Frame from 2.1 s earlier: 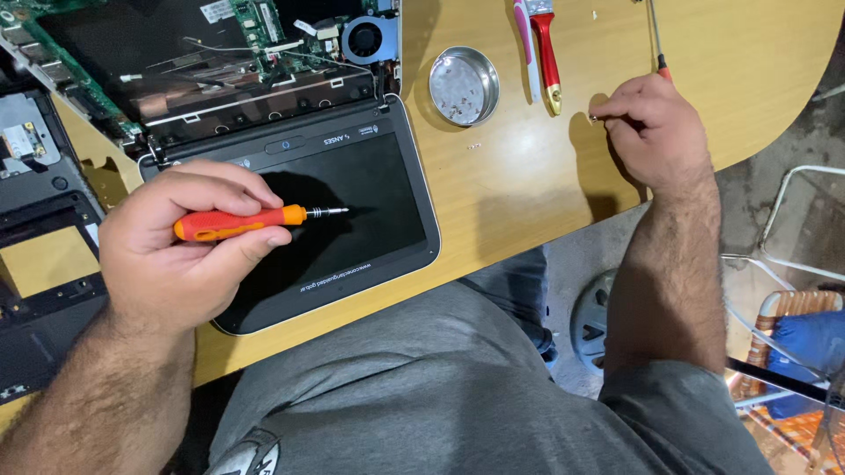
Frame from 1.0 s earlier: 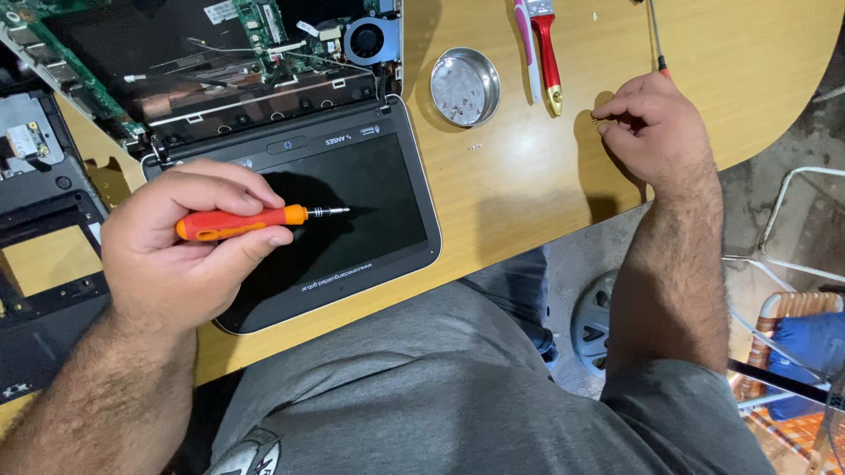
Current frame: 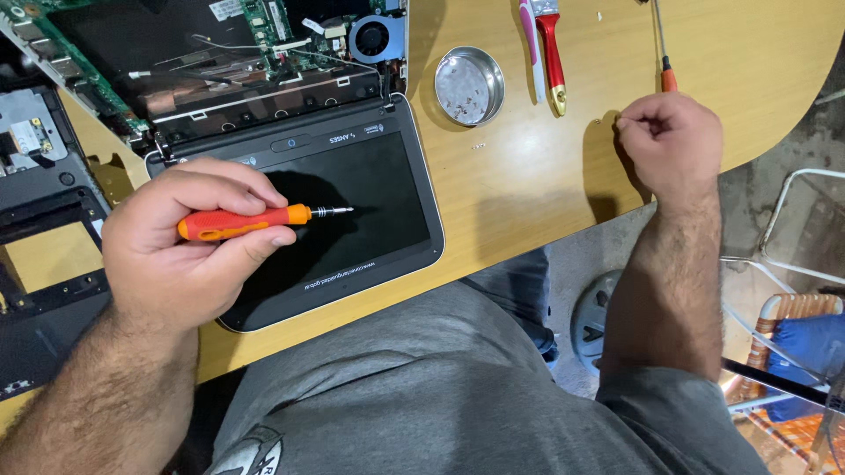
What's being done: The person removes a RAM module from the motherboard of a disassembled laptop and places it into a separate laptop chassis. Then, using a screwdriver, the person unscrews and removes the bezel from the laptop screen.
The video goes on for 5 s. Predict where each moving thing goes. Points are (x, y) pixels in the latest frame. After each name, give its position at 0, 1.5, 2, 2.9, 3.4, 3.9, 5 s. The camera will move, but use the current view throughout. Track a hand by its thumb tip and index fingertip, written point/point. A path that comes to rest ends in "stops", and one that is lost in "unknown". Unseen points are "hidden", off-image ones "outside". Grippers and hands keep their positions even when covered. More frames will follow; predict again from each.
tiny silver screw: (617, 121) (601, 119) (601, 119) (603, 121) (619, 134) (616, 130) (639, 117)
right hand: (626, 119)/(622, 121) (622, 125)/(606, 94) (620, 131)/(609, 112) (615, 118)/(612, 128) (625, 137)/(622, 137) (632, 138)/(623, 151) (655, 122)/(642, 110)

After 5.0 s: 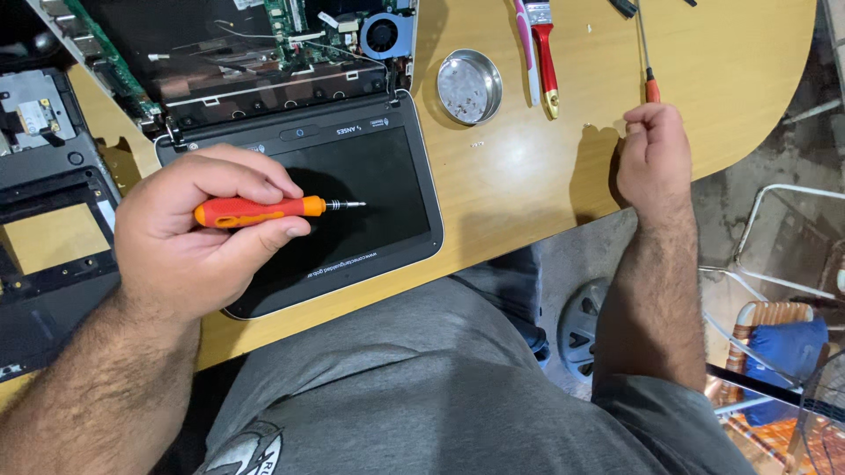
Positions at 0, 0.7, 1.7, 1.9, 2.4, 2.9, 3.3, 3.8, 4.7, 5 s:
red and orange precision screwdriver: (269, 211) (270, 212) (272, 210) (269, 201) (276, 201) (279, 204) (281, 203) (218, 175) (192, 122) (175, 129)
tiny silver screw: (627, 123) (617, 128) (609, 138) (601, 125) (595, 124) (597, 124) (596, 123) (579, 128) (532, 144) (532, 144)
left hand: (314, 223)/(273, 199) (314, 224)/(274, 201) (308, 220)/(273, 195) (303, 214)/(268, 189) (310, 214)/(278, 189) (312, 216)/(279, 191) (315, 218)/(281, 192) (259, 180)/(222, 145) (153, 168)/(143, 155) (171, 183)/(174, 148)
right hand: (641, 128)/(630, 117) (623, 126)/(615, 133) (613, 136)/(609, 142) (600, 126)/(604, 130) (589, 128)/(596, 129) (598, 128)/(602, 131) (599, 127)/(600, 131) (537, 128)/(545, 121) (182, 127)/(162, 86) (171, 133)/(154, 101)

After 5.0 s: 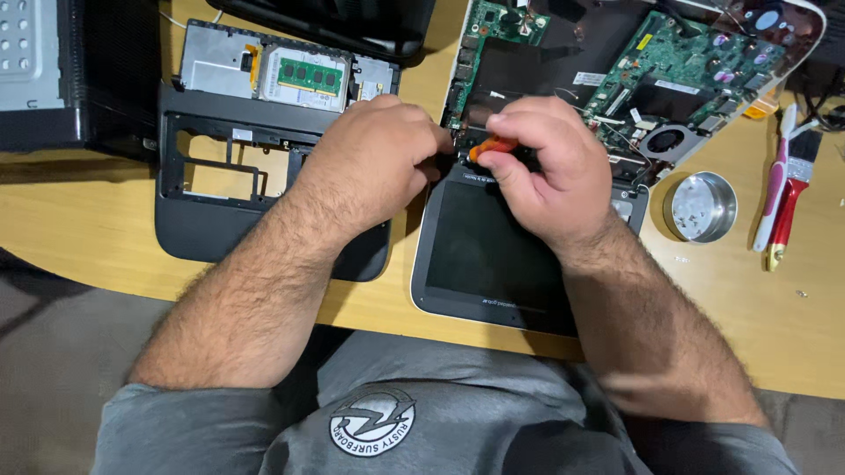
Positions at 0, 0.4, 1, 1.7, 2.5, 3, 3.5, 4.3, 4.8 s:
red and orange precision screwdriver: (492, 146) (488, 151) (478, 158) (474, 156) (476, 152) (485, 153) (487, 143) (486, 148) (491, 140)
left hand: (429, 174)/(446, 150) (432, 171)/(447, 149) (430, 174)/(448, 152) (436, 168)/(446, 154) (466, 155)/(495, 110) (465, 160)/(484, 95) (413, 115)/(429, 109) (447, 147)/(472, 131) (423, 122)/(435, 108)
right hand: (485, 148)/(495, 122) (473, 154)/(490, 129) (468, 161)/(467, 137) (494, 151)/(481, 145) (481, 161)/(476, 146) (482, 157)/(483, 140) (502, 144)/(502, 125) (490, 149)/(504, 138) (500, 141)/(504, 118)

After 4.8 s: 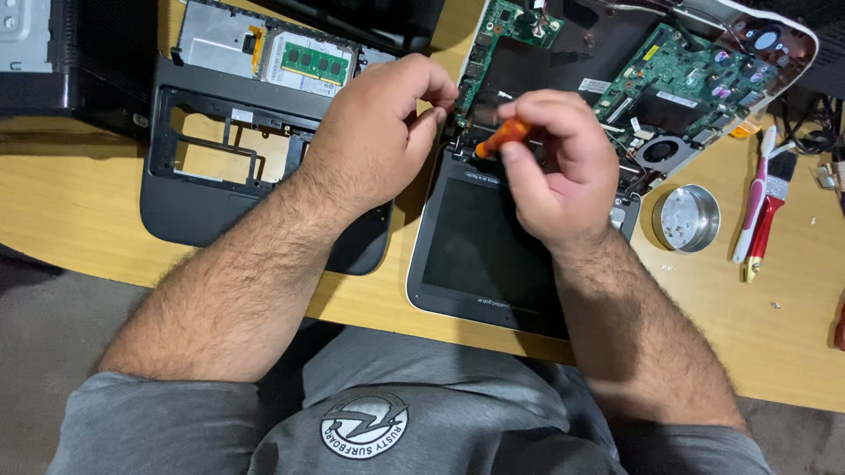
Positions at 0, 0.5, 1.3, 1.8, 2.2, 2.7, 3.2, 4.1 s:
red and orange precision screwdriver: (500, 137) (498, 142) (508, 143) (486, 153) (434, 90) (440, 97) (441, 100) (438, 121)
tiny silver screw: hidden hidden hidden hidden (520, 149) (527, 151) (520, 152) (500, 154)
left hand: (431, 117)/(445, 103) (435, 123)/(449, 109) (474, 162)/(480, 130) (489, 164)/(484, 151) (454, 107)/(451, 80) (457, 113)/(453, 85) (460, 118)/(456, 89) (452, 137)/(461, 123)
right hand: (508, 140)/(515, 117) (513, 143)/(504, 113) (522, 146)/(529, 123) (506, 187)/(527, 138) (519, 171)/(538, 117) (508, 161)/(533, 142) (515, 154)/(527, 146) (508, 152)/(502, 146)

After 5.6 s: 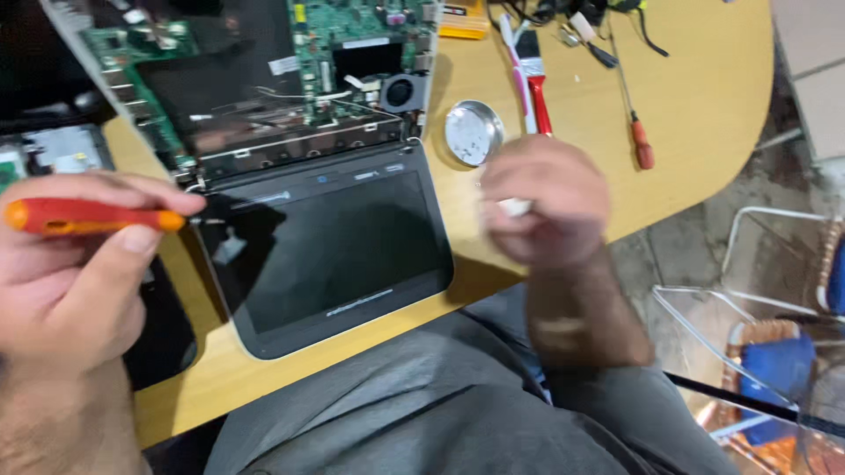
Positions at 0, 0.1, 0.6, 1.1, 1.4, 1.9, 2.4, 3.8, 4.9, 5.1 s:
red and orange precision screwdriver: (103, 218) (114, 211) (159, 205) (169, 211) (174, 210) (360, 297) (517, 286) (494, 253) stops
dark gray laptop screen bezel: (329, 248) (329, 248) (329, 248) (329, 248) (329, 248) (329, 248) (329, 248) (329, 248) (337, 233) (338, 234)
left hand: (144, 222)/(134, 199) (150, 221)/(140, 193) (177, 208)/(168, 186) (199, 219)/(183, 196) (204, 215)/(193, 195) (328, 302)/(346, 273) (369, 339)/(370, 283) (341, 323)/(339, 286) (376, 315)/(341, 281) (376, 315)/(339, 281)
right hand: (491, 196)/(485, 190) (560, 186)/(561, 183) (608, 151)/(605, 161) (604, 149)/(602, 151) (604, 148)/(602, 149) (543, 254)/(536, 231) (500, 302)/(500, 301) (399, 307)/(382, 269) (389, 311)/(395, 284) (394, 310)/(396, 284)

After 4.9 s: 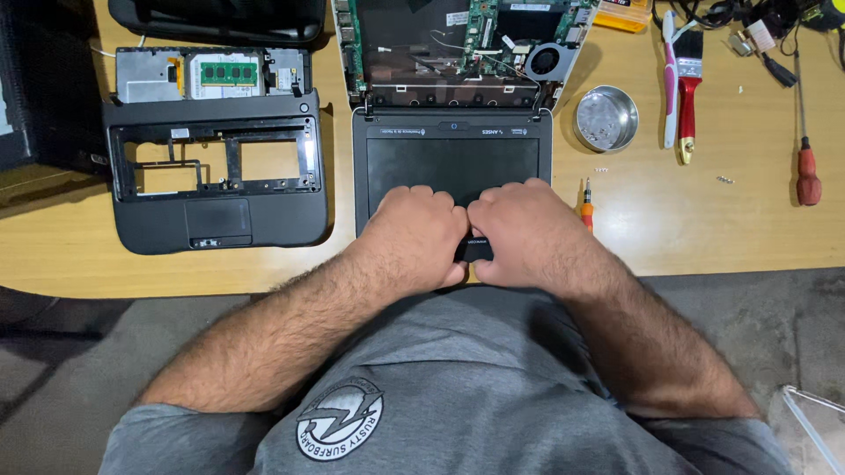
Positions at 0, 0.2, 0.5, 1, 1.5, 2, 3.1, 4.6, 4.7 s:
left hand: (463, 265)/(443, 228) (462, 265)/(441, 229) (464, 263)/(440, 230) (463, 265)/(448, 231) (457, 269)/(446, 236) (396, 268)/(398, 238) (373, 159)/(365, 135) (365, 146)/(359, 143) (364, 148)/(360, 145)
right hand: (476, 262)/(487, 242) (480, 263)/(488, 242) (476, 265)/(486, 239) (491, 264)/(497, 239) (494, 267)/(495, 242) (494, 265)/(496, 238) (491, 263)/(499, 242) (539, 169)/(546, 129) (542, 167)/(551, 126)

